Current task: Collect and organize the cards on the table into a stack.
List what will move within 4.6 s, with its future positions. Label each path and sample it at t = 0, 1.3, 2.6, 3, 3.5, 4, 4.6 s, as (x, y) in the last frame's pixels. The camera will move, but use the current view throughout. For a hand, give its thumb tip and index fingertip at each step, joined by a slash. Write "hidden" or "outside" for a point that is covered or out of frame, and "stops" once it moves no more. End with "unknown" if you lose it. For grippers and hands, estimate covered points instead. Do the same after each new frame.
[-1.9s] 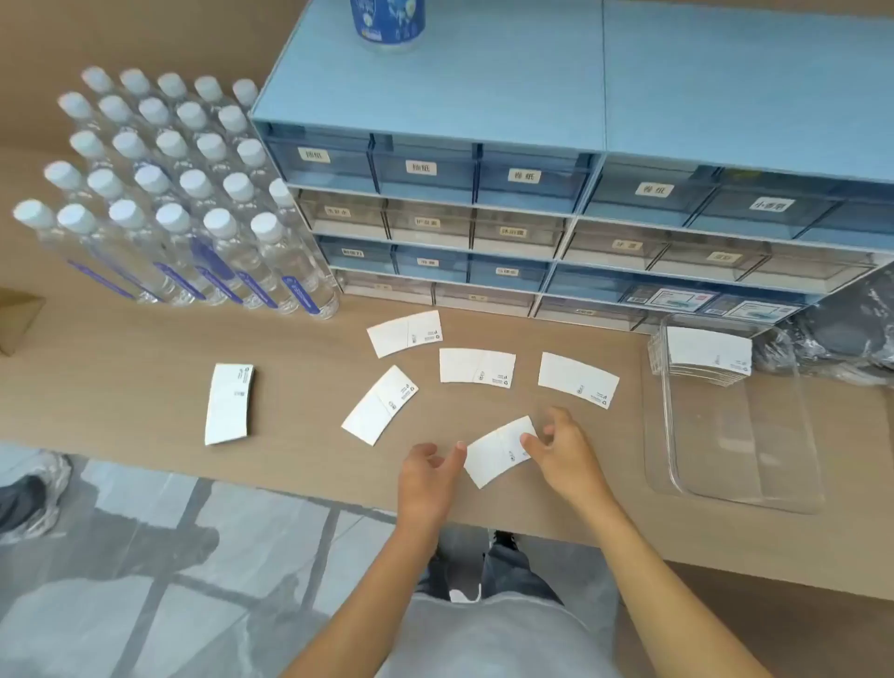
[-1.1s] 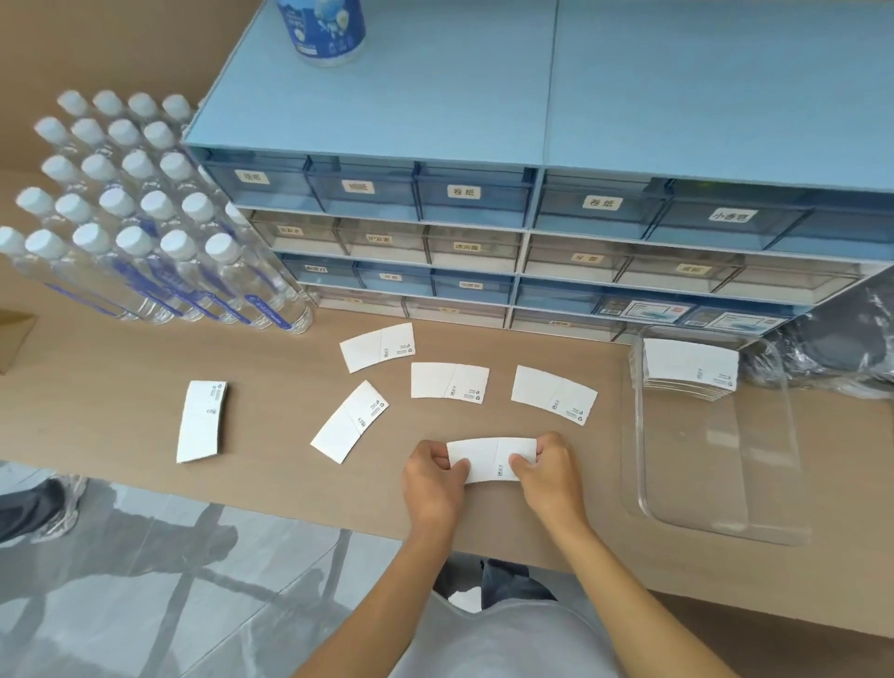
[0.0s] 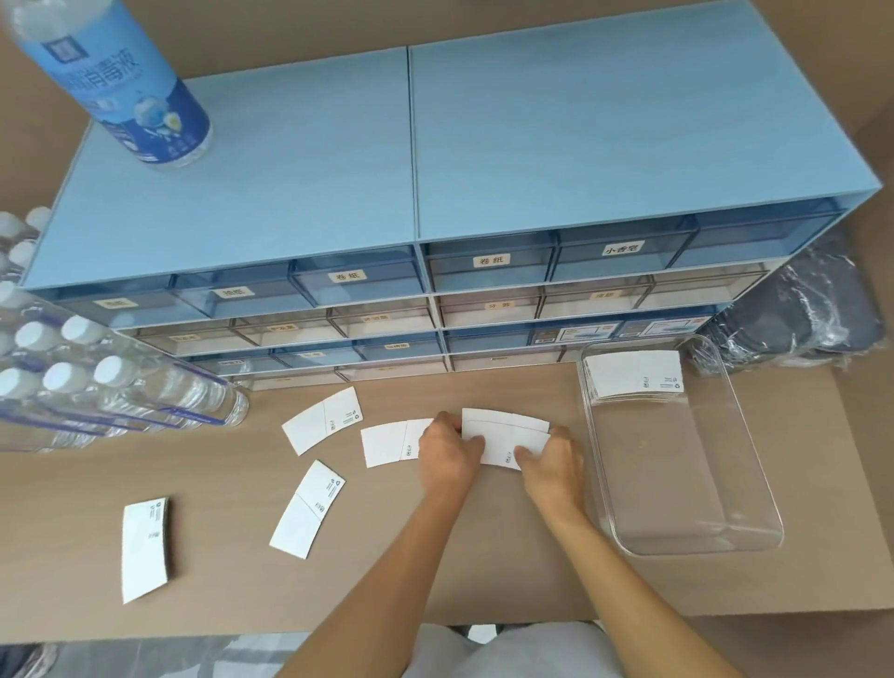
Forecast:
white curved card (top of the gathered stack): (503, 445) (395, 443) (301, 445) (302, 525) (308, 518) (343, 509) (436, 496)
left hand: (477, 438)/(464, 429) (360, 443)/(350, 443) (279, 454)/(267, 464) (287, 545)/(281, 567) (292, 536)/(284, 549) (315, 523)/(309, 522) (410, 508)/(406, 487)
right hand: (522, 451)/(544, 441) (414, 440)/(434, 426) (325, 434)/(321, 433) (321, 496)/(330, 495) (326, 490)/(333, 476) (364, 492)/(372, 483) (467, 507)/(460, 481)

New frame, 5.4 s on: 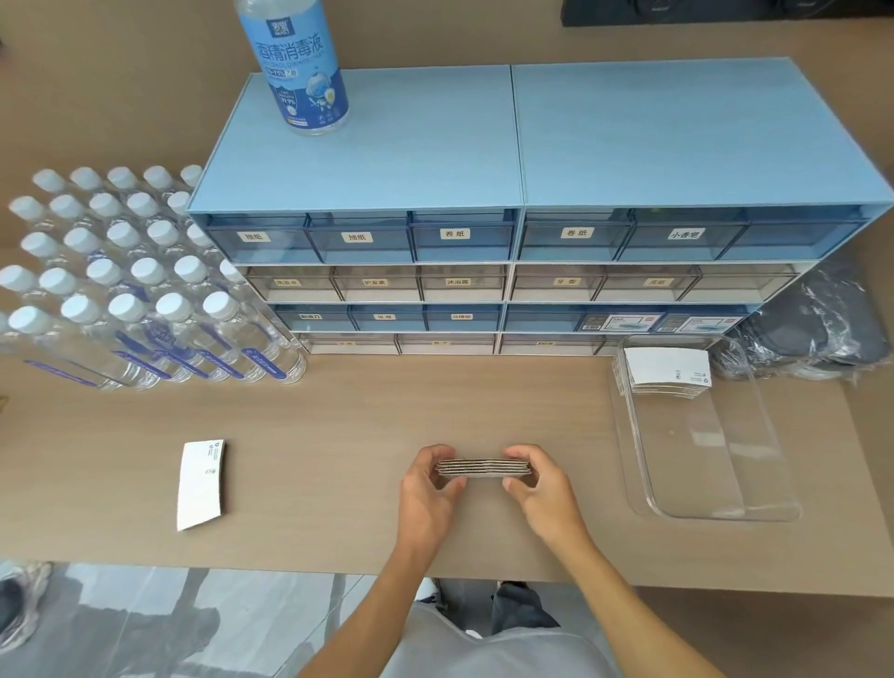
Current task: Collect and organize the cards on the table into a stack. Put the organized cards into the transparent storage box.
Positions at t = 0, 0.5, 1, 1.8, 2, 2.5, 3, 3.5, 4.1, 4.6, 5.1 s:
white curved card (top of the gathered stack): (483, 468) (479, 464) (480, 465) (481, 465) (478, 464) (337, 480) (204, 504) (182, 496) (197, 484) (361, 443) (501, 449)
left hand: (463, 481)/(458, 452) (454, 455)/(447, 438) (463, 461)/(463, 448) (460, 476)/(462, 456) (452, 475)/(454, 456) (323, 499)/(304, 511) (197, 524)/(182, 550) (179, 517)/(175, 542) (192, 499)/(197, 510) (351, 457)/(344, 448) (484, 469)/(479, 436)
right hand: (505, 483)/(503, 454) (515, 451)/(502, 438) (515, 454)/(496, 449) (505, 479)/(498, 461) (501, 476)/(497, 455) (356, 464)/(356, 445) (210, 484)/(217, 460) (185, 482)/(194, 447) (197, 474)/(215, 459) (378, 441)/(379, 418) (519, 476)/(528, 442)

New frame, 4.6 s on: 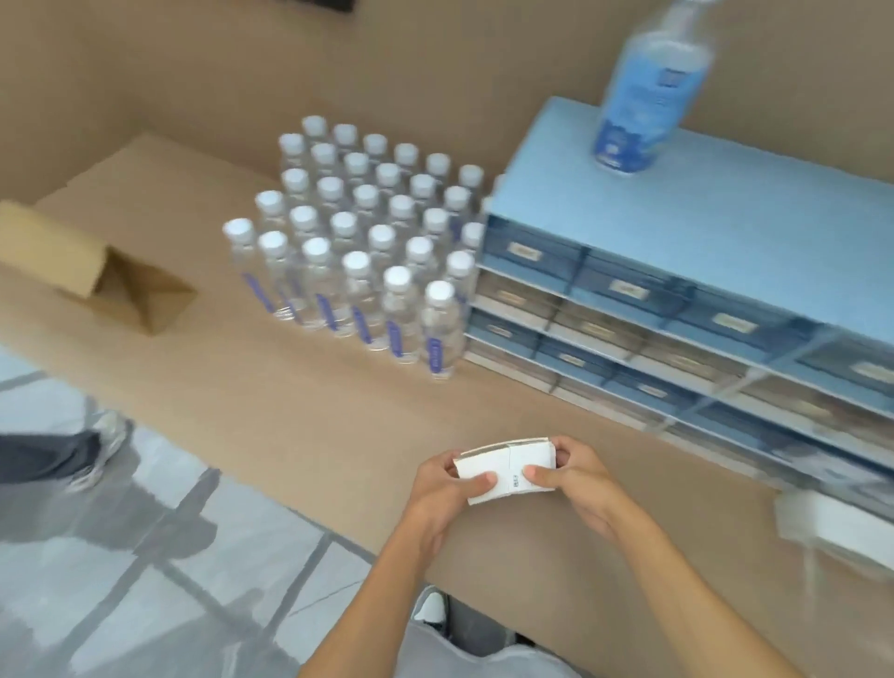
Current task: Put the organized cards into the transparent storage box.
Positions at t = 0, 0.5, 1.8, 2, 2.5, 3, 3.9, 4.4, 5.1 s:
white curved card (top of the gathered stack): (506, 471) (645, 540) (638, 546) (642, 540) (711, 547) outside (861, 583) (851, 576) (865, 581)
left hand: (496, 482)/(485, 469) (624, 554)/(626, 516) (616, 557)/(619, 518) (631, 540)/(616, 515) (689, 543)/(670, 523) outside (880, 596)/(881, 616) (862, 586)/(873, 612) (867, 587)/(882, 623)
right hand: (524, 477)/(529, 453) (655, 576)/(677, 545) (648, 569)/(674, 539) (662, 552)/(676, 537) (741, 567)/(732, 553) outside (864, 594)/(824, 597) (849, 585)/(847, 611) (871, 597)/(862, 622)

